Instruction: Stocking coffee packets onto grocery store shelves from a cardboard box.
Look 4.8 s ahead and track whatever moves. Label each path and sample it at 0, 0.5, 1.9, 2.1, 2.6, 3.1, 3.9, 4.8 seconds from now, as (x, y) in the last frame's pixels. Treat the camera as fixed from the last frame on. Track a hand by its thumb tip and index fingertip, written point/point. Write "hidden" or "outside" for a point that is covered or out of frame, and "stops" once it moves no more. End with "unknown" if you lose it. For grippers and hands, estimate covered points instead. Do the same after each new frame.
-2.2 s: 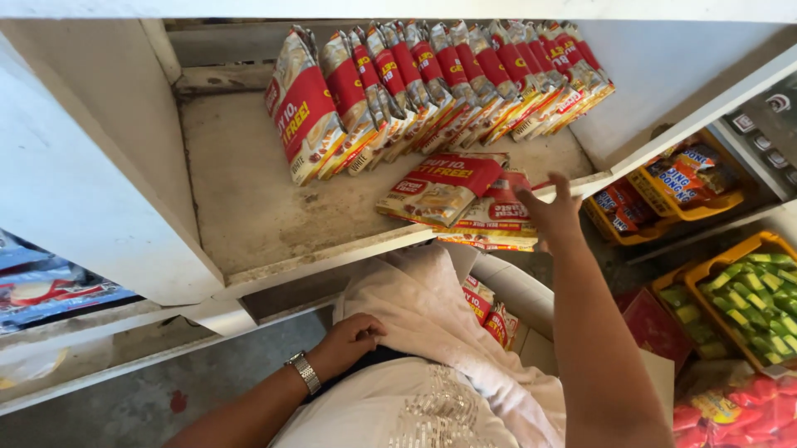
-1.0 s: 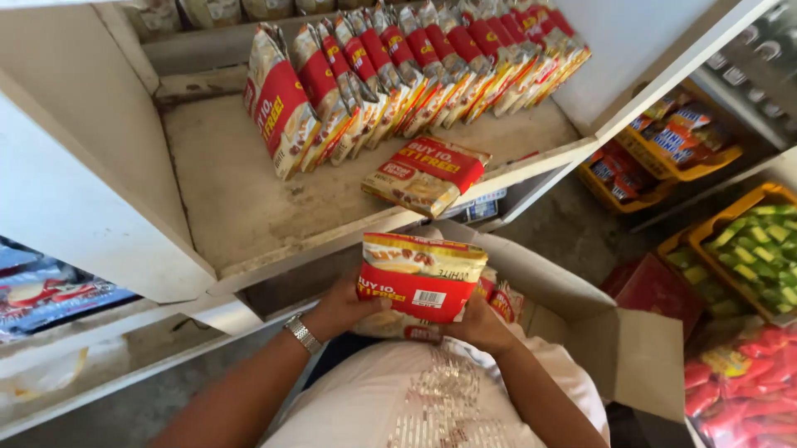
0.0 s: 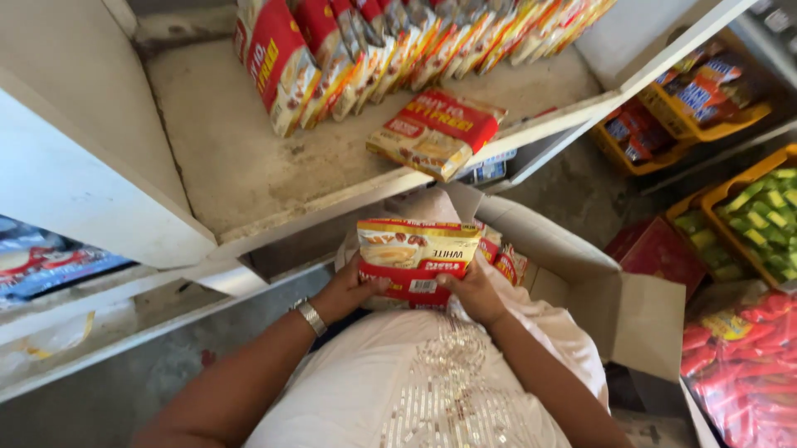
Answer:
Great Taste coffee bundle with red band: (417, 259) (410, 248) (369, 129) (286, 60) (273, 69) (260, 63) stops
Great Taste coffee bundle with red band: (437, 132) (437, 132) (437, 132) (437, 132) (437, 132) (437, 132) (456, 134) (425, 255)
left hand: (395, 288)/(386, 252) (394, 293)/(386, 259) (333, 236)/(329, 205) (306, 244)/(316, 221) (313, 265)/(320, 250) (309, 265)/(318, 255) (323, 248)/(330, 241) (356, 240)/(349, 208)
right hand: (438, 284)/(447, 259) (414, 297)/(439, 253) (426, 201)/(436, 173) (342, 120)/(353, 75) (264, 88)/(281, 66) (355, 107)/(369, 61) (457, 172)/(459, 156) (458, 313)/(450, 281)

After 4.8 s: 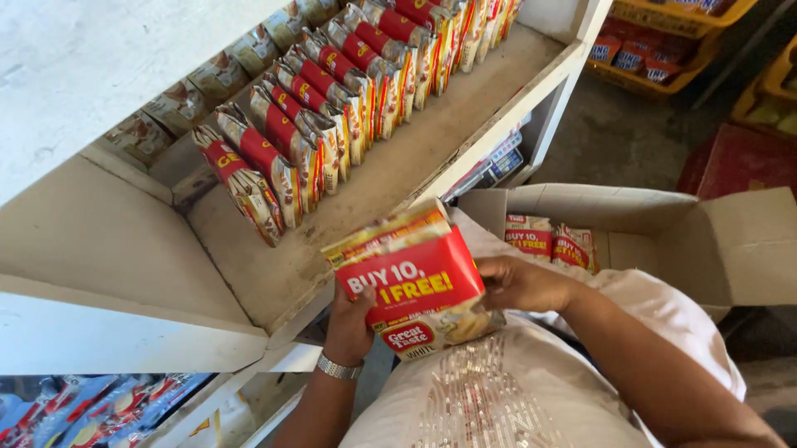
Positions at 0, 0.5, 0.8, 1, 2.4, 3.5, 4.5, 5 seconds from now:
Great Taste coffee bundle with red band: (411, 281) (468, 273) (479, 282) (478, 285) (423, 278) (217, 227) (223, 226) (223, 226)
left hand: (369, 289)/(354, 264) (431, 275)/(416, 253) (445, 292)/(427, 267) (448, 300)/(426, 268) (400, 305)/(386, 281) (378, 345)/(389, 331) (403, 327)/(407, 313) (429, 318)/(432, 310)
right hand: (475, 315)/(456, 290) (492, 238)/(492, 208) (504, 264)/(508, 242) (506, 275)/(511, 250) (486, 316)/(476, 294) (225, 212)/(222, 208) (532, 194)/(530, 190) (575, 248)/(576, 249)

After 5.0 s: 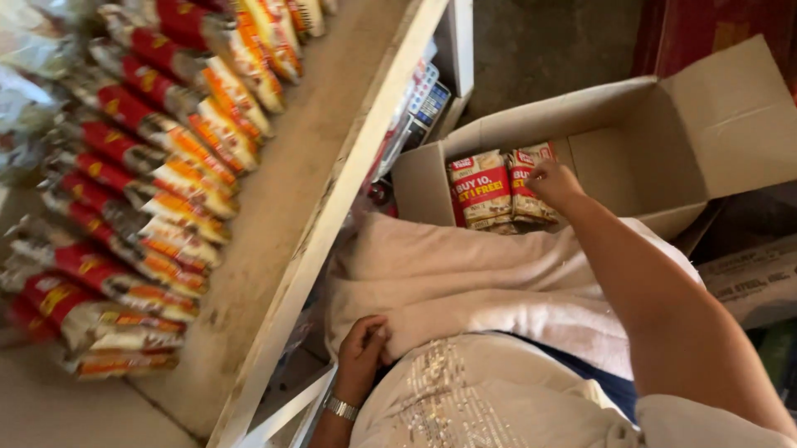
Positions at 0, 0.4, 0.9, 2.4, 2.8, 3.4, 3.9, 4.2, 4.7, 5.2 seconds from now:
Great Taste coffee bundle with red band: (532, 183) (525, 161) (533, 141) (555, 123) (470, 227) (380, 301) (368, 331) (379, 341) (378, 326) (371, 341)
left hand: (382, 335)/(385, 322) (372, 328)/(375, 320) (377, 336)/(378, 330) (373, 302)/(374, 294) (403, 315)/(408, 275) (394, 347)/(374, 304) (372, 351)/(355, 316) (374, 368)/(348, 319) (378, 345)/(353, 316) (376, 348)/(358, 323)
right hand: (529, 183)/(531, 182) (535, 179)/(540, 178) (534, 165)/(548, 172) (611, 154)/(584, 129) (569, 261)/(548, 244) (413, 323)/(411, 212) (397, 331)/(390, 276) (404, 339)/(402, 268) (398, 333)/(401, 275) (385, 364)/(375, 295)

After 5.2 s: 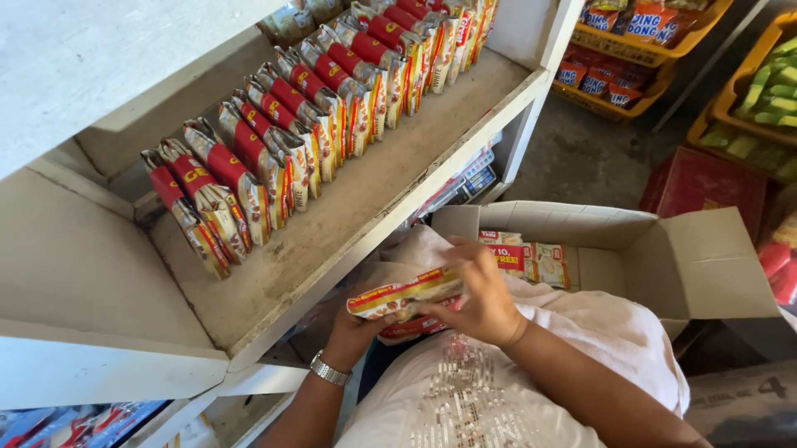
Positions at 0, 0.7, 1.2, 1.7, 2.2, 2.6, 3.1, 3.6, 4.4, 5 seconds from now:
Great Taste coffee bundle with red band: (406, 302) (406, 314) (401, 312) (403, 312) (403, 310) (404, 310) (404, 310) (401, 310) (408, 301) (387, 289)
left hand: (399, 322)/(390, 297) (407, 322)/(393, 293) (409, 328)/(396, 294) (404, 319)/(396, 297) (403, 318)/(401, 295) (404, 319)/(403, 293) (404, 320)/(403, 293) (404, 319)/(403, 295) (386, 304)/(380, 289) (348, 279)/(341, 273)
right hand: (418, 315)/(432, 252) (424, 321)/(427, 293) (417, 321)/(424, 292) (415, 318)/(416, 294) (425, 317)/(417, 286) (425, 316)/(418, 286) (424, 317)/(418, 285) (421, 315)/(417, 286) (433, 304)/(438, 273) (433, 324)/(429, 291)

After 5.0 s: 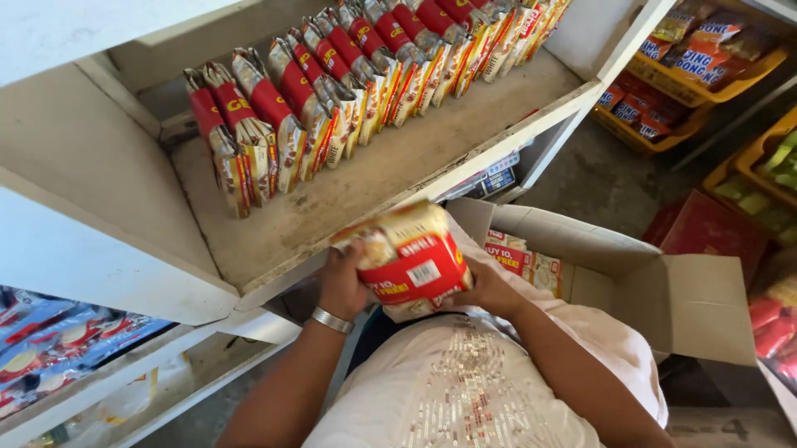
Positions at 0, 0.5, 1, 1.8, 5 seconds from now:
Great Taste coffee bundle with red band: (408, 263) (391, 261) (330, 159) (114, 165) hidden
Great Taste coffee bundle with red band: (504, 255) (504, 255) hidden hidden (530, 250)
left hand: (374, 243)/(366, 237) (334, 235)/(340, 230) (335, 270)/(359, 265) (354, 315)/(364, 309) unknown
right hand: (446, 306)/(447, 274) (446, 287)/(446, 267) (417, 195)/(416, 178) (174, 181)/(190, 139) (507, 272)/(509, 269)

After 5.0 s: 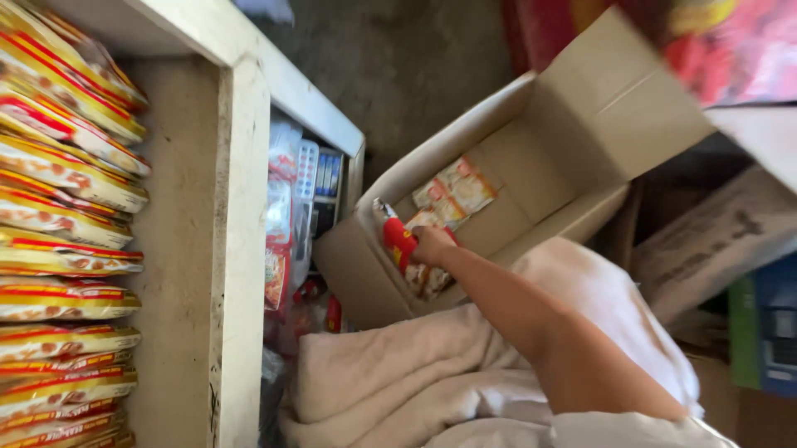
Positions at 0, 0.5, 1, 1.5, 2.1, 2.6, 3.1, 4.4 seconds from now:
Great Taste coffee bundle with red band: (401, 244) (344, 365) outside outside outside outside outside (324, 420)
right hand: (412, 259)/(413, 246) (437, 408)/(423, 373) outside outside outside outside outside (366, 422)/(342, 394)

